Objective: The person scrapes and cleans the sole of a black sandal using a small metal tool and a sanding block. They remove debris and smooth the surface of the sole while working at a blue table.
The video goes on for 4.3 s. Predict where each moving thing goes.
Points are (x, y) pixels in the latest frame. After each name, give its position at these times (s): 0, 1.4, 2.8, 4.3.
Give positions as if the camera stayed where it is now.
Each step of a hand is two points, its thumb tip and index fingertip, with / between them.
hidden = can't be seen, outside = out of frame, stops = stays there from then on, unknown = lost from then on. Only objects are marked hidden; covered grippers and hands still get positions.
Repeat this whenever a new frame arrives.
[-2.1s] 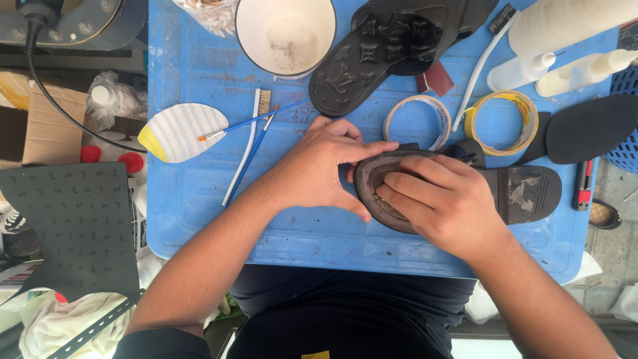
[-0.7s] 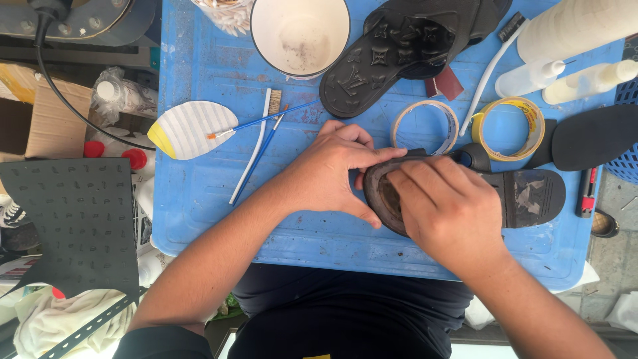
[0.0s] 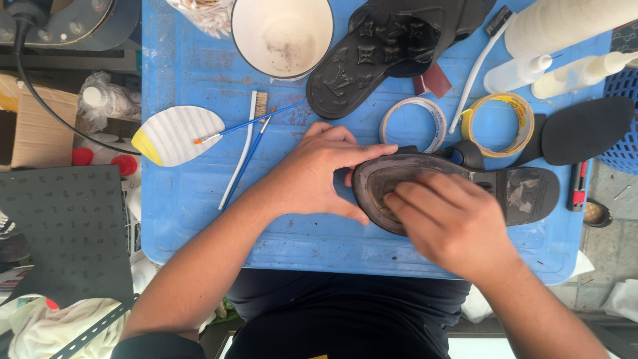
black sandal with worn sole: (457, 192) (427, 233) (346, 210) (362, 195)
black metal thread snips: hidden (628, 214) (505, 216) (505, 216)
small reddish-brown sandpaper piece: (432, 81) (432, 81) (426, 97) (432, 220)
left hand: (361, 229)/(396, 152) (346, 194)/(348, 190) (306, 205)/(290, 190) (404, 212)/(406, 185)
right hand: (409, 214)/(392, 198) (635, 209)/outside (421, 102)/(433, 88) (444, 214)/(440, 190)

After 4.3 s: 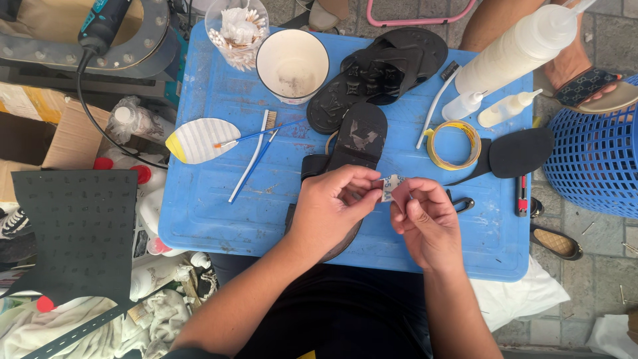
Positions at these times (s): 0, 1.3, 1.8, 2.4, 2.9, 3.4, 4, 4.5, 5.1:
small reddish-brown sandpaper piece: (395, 189) (392, 189) (390, 187) (383, 183) (382, 189) (385, 181) (385, 184) (343, 206) (340, 204)
left hand: (379, 194)/(379, 173) (385, 193)/(383, 182) (380, 186)/(370, 181) (383, 208)/(388, 167) (385, 208)/(384, 177) (378, 187)/(379, 171) (314, 197)/(303, 183) (324, 191)/(313, 192) (329, 188)/(312, 193)
right hand: (411, 203)/(408, 185) (394, 199)/(399, 181) (385, 201)/(385, 184) (389, 195)/(399, 172) (389, 194)/(395, 181) (384, 186)/(384, 179) (386, 193)/(394, 189) (334, 220)/(338, 212) (352, 229)/(333, 211)

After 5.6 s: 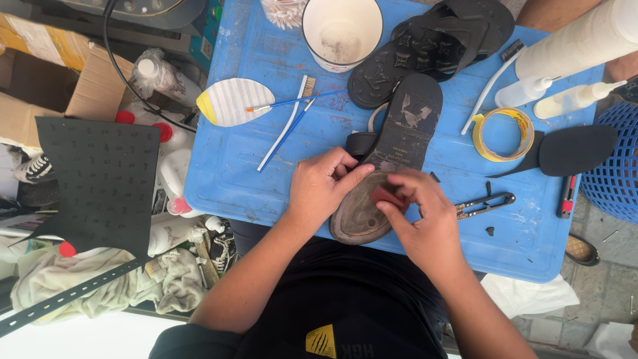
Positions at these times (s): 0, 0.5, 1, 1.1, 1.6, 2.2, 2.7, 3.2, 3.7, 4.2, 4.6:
small reddish-brown sandpaper piece: (387, 197) (385, 190) (377, 206) (378, 205) (371, 214) (372, 210) (376, 187) (379, 178) (379, 179) (383, 174) (376, 180)
right hand: (381, 204)/(390, 181) (380, 186)/(387, 179) (371, 198)/(373, 188) (369, 200)/(372, 193) (361, 208)/(365, 200) (364, 205)/(366, 196) (367, 182)/(371, 175) (370, 173)/(375, 167) (366, 177)/(379, 168) (370, 171)/(385, 164) (363, 181)/(375, 172)

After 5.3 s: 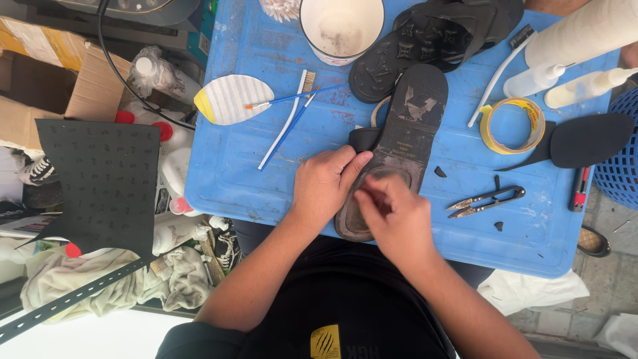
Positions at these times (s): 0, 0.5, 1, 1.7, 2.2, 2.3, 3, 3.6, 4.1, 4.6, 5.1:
black sandal with worn sole: (397, 153) (395, 153) (396, 154) (397, 150) (398, 151) (396, 151) (404, 161) (398, 170) (412, 176) (414, 179) (414, 171)
small reddish-brown sandpaper piece: (371, 194) (365, 204) (367, 201) hidden hidden hidden (461, 187) (477, 183) (471, 183) (480, 167) (497, 179)
left hand: (370, 155)/(346, 169) (370, 157)/(345, 170) (370, 156)/(345, 172) (369, 154)/(344, 171) (370, 154)/(345, 170) (369, 154)/(344, 171) (376, 174)/(355, 180) (404, 145)/(438, 145) (377, 148)/(426, 135) (377, 189)/(424, 139) (381, 180)/(428, 127)
right hand: (360, 191)/(372, 180) (354, 204)/(364, 192) (356, 206)/(365, 193) (349, 226)/(345, 206) (352, 231)/(339, 217) (350, 232)/(339, 216) (442, 187)/(466, 168) (460, 189)/(483, 164) (474, 176)/(474, 169) (472, 167)/(477, 162) (486, 180)/(490, 173)

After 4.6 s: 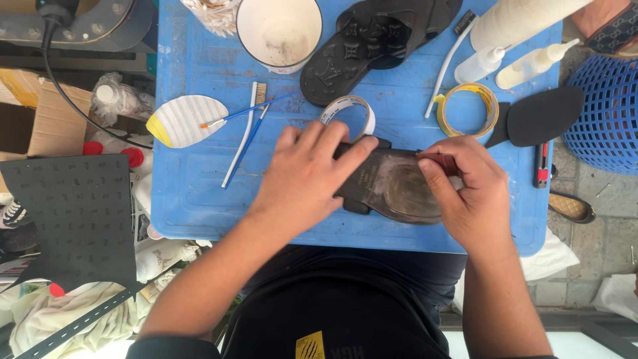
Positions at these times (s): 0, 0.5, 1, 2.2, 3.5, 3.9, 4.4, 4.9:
black sandal with worn sole: (371, 182) (367, 175) (359, 157) stops
small reddish-brown sandpaper piece: (435, 162) (453, 171) (399, 144) (378, 148) (389, 182) (407, 184) stops
left hand: (338, 195)/(373, 141) (338, 186)/(372, 129) (339, 199)/(350, 119) (361, 196)/(358, 119) (360, 198)/(359, 119) stops
right hand: (427, 162)/(431, 156) (442, 173)/(445, 166) (390, 145)/(397, 131) (367, 153)/(370, 132) (386, 183)/(392, 175) (404, 189)/(399, 172) (396, 191)/(393, 178) (391, 190)/(388, 177)

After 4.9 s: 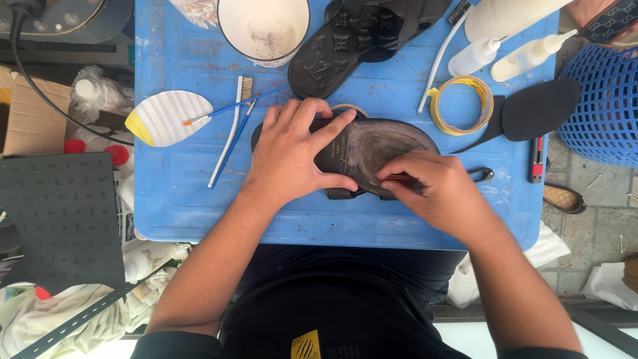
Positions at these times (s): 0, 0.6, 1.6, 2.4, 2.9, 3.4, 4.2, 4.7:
small reddish-brown sandpaper piece: (398, 181) (414, 182) (401, 181) (396, 165) (393, 180) (391, 181) (513, 145) (505, 146)
left hand: (353, 194)/(354, 115) (354, 195)/(354, 114) (353, 193)/(354, 115) (336, 188)/(334, 113) (336, 186)/(339, 113) (333, 187)/(338, 116) (403, 266)/(412, 208) (424, 218)/(409, 155)
right hand: (386, 187)/(382, 174) (400, 189)/(397, 175) (386, 186)/(386, 173) (382, 172)/(385, 155) (378, 186)/(377, 173) (377, 185)/(378, 174) (518, 148)/(532, 148) (509, 152)/(527, 146)

